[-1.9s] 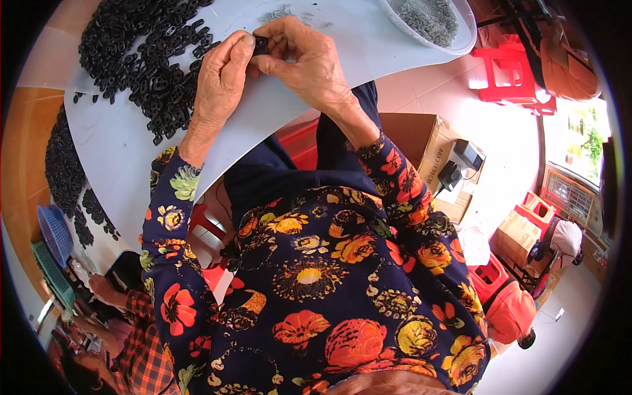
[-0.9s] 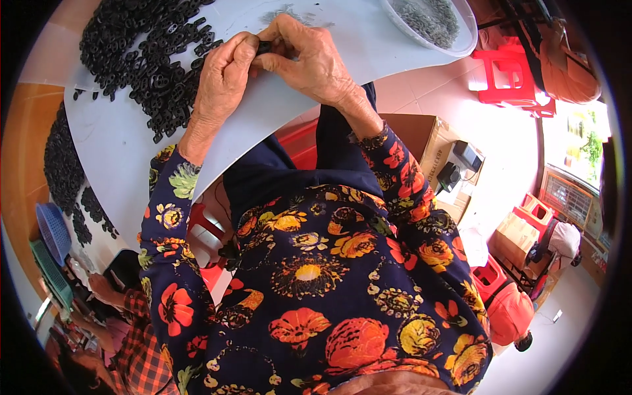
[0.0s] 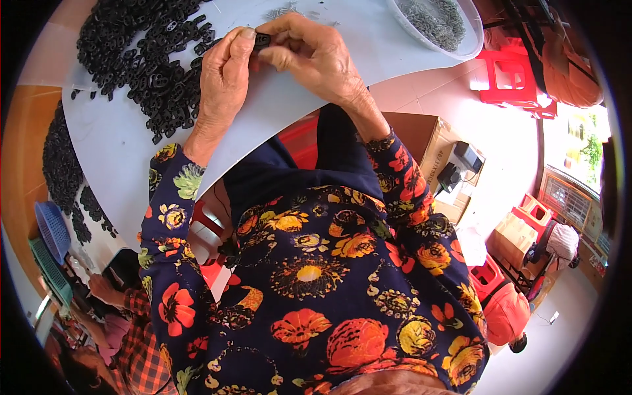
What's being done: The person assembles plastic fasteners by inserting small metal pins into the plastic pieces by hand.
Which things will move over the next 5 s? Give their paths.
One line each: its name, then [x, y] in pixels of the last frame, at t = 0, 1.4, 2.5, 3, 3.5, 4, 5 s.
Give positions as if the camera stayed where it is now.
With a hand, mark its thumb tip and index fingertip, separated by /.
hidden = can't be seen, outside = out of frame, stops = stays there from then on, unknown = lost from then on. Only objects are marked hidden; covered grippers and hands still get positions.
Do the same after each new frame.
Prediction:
black plastic buckle: [262, 40] [272, 28] hidden hidden hidden hidden hidden
black plastic buckle frame: hidden hidden hidden [234, 2] [248, 24] [274, 45] hidden
left hand: [252, 31]/[253, 47] [267, 32]/[269, 45] [297, 48]/[296, 66] [309, 52]/[305, 73] [310, 59]/[308, 71] [324, 65]/[322, 73] [286, 37]/[297, 53]
right hand: [265, 51]/[262, 34] [283, 26]/[273, 24] outside [237, 3]/outside [252, 25]/[243, 18] [230, 31]/[232, 23] [288, 19]/[280, 17]

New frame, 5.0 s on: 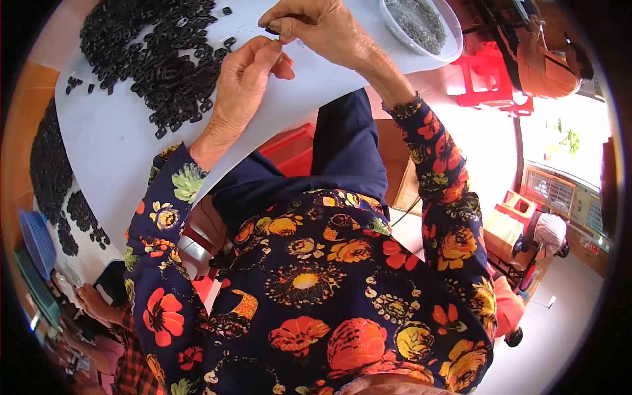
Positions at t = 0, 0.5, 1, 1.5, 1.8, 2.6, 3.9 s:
small black plastic insert: [273, 30] [278, 49] [273, 48] [273, 58] stops
left hand: [275, 42]/[284, 58] [271, 49]/[278, 65] [271, 52]/[275, 62] [268, 55]/[274, 66] stops
right hand: [277, 25]/[269, 24] [286, 40]/[276, 39] [283, 47]/[281, 44] [300, 21]/[298, 18] [297, 5]/[302, 7] [296, 48]/[289, 42] [286, 50]/[276, 34]

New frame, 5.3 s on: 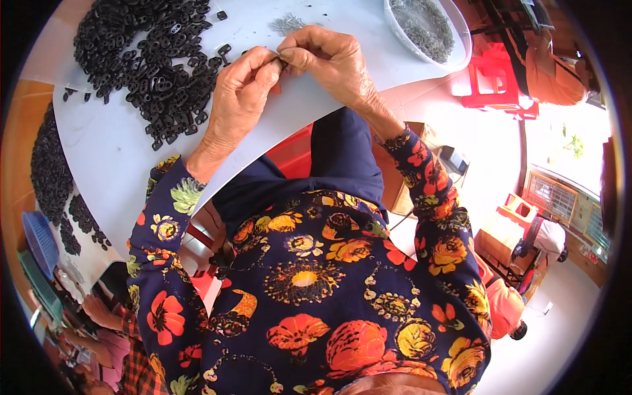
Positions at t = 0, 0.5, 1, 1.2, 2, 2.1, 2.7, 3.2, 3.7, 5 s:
small black plastic insert: [281, 62] [279, 64] [277, 70] [275, 65] [280, 61] [277, 61] [297, 49] [306, 34] [292, 47] [286, 44]
left hand: [277, 66]/[278, 70] [271, 70]/[273, 73] [274, 75]/[277, 80] [272, 72]/[277, 78] [274, 67]/[280, 71] [273, 65]/[281, 69] [274, 61]/[282, 77] [303, 79]/[301, 88] [292, 95]/[293, 97] [249, 50]/[261, 39]
right hand: [286, 53]/[282, 50] [279, 52]/[284, 58] [280, 57]/[285, 65] [282, 55]/[284, 62] [285, 51]/[289, 62] [284, 51]/[289, 61] [298, 48]/[299, 44] [309, 36]/[306, 39] [299, 46]/[297, 53] [295, 48]/[297, 46]

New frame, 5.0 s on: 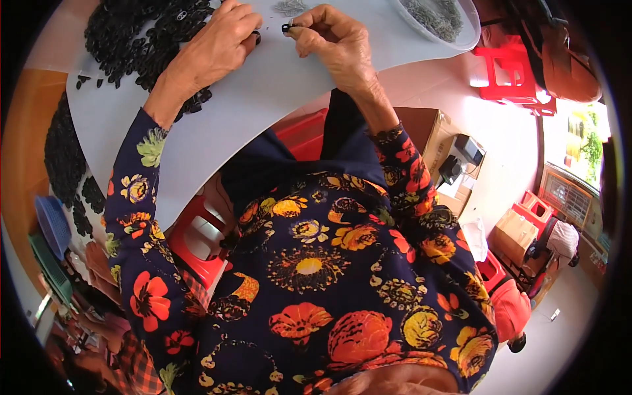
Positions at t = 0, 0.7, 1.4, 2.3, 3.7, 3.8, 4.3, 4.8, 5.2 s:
black plastic buckle frame: [256, 38] [267, 33] [282, 16] [279, 14] [295, 17] [295, 17] [291, 19] [277, 10] [283, 13]
left hand: [250, 35]/[263, 24] [259, 38]/[260, 29] [273, 14]/[270, 17] [273, 11]/[272, 16] [275, 24]/[291, 22] [274, 23]/[292, 23] [267, 12]/[283, 13] [262, 3]/outside [273, 10]/outside
right hand: [295, 31]/[297, 29] [292, 32]/[294, 30] [289, 39]/[290, 37] [289, 35]/[290, 33] [306, 15]/[298, 17] [305, 15]/[297, 17] [301, 21]/[297, 21] [294, 30]/[294, 28] [291, 29]/[290, 26]

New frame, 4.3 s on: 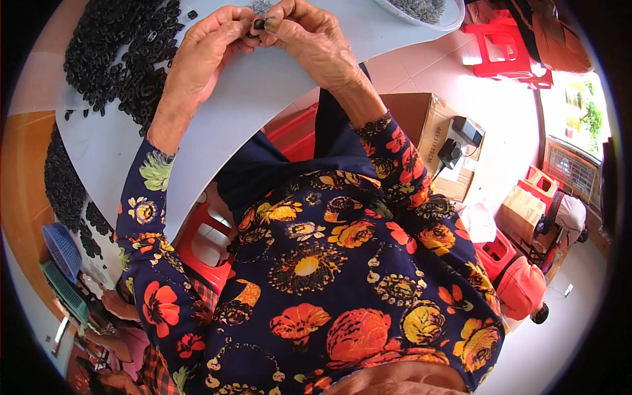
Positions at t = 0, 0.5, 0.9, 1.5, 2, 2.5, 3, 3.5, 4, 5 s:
black plastic buckle frame: [259, 24] [244, 17] [249, 19] [244, 18] [255, 14] [255, 14] [255, 14] [250, 23] [254, 28] [253, 21]
left hand: [236, 20]/[253, 18] [228, 12]/[238, 1] [240, 17]/[249, 5] [228, 13]/[238, 1] [247, 6]/outside [242, 13]/[249, 14] [246, 13]/[246, 20] [239, 19]/[240, 27] [239, 21]/[241, 32] [241, 16]/[241, 25]
right hand: [269, 25]/[266, 24] [264, 34]/[264, 32] [261, 33]/[260, 31] [262, 26]/[263, 27] [264, 23]/[264, 25] [265, 20]/[265, 22] [263, 22]/[265, 17] [248, 42]/[253, 12] [248, 43]/[257, 20] [256, 31]/[251, 11]

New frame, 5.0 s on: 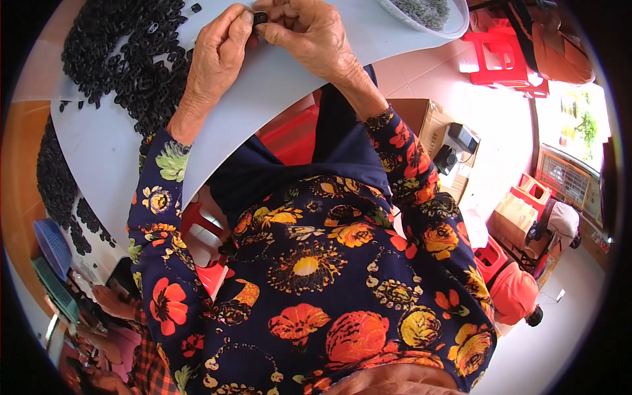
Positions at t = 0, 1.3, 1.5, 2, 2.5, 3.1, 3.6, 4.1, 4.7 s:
black plastic buckle frame: [260, 18] [260, 22] [262, 23] [259, 17] [264, 14] outside hidden hidden hidden
left hand: [249, 12]/[247, 22] [242, 14]/[241, 21] [244, 17]/[246, 21] [248, 9]/[245, 21] [253, 8]/[252, 15] [257, 20]/[253, 35] [272, 15]/[266, 22] [171, 7]/outside outside
right hand: [263, 28]/[259, 8] [253, 38]/[263, 15] [258, 35]/[265, 15] [255, 30]/[262, 9] [260, 26]/[265, 9] outside outside [291, 1]/outside [287, 5]/[280, 3]

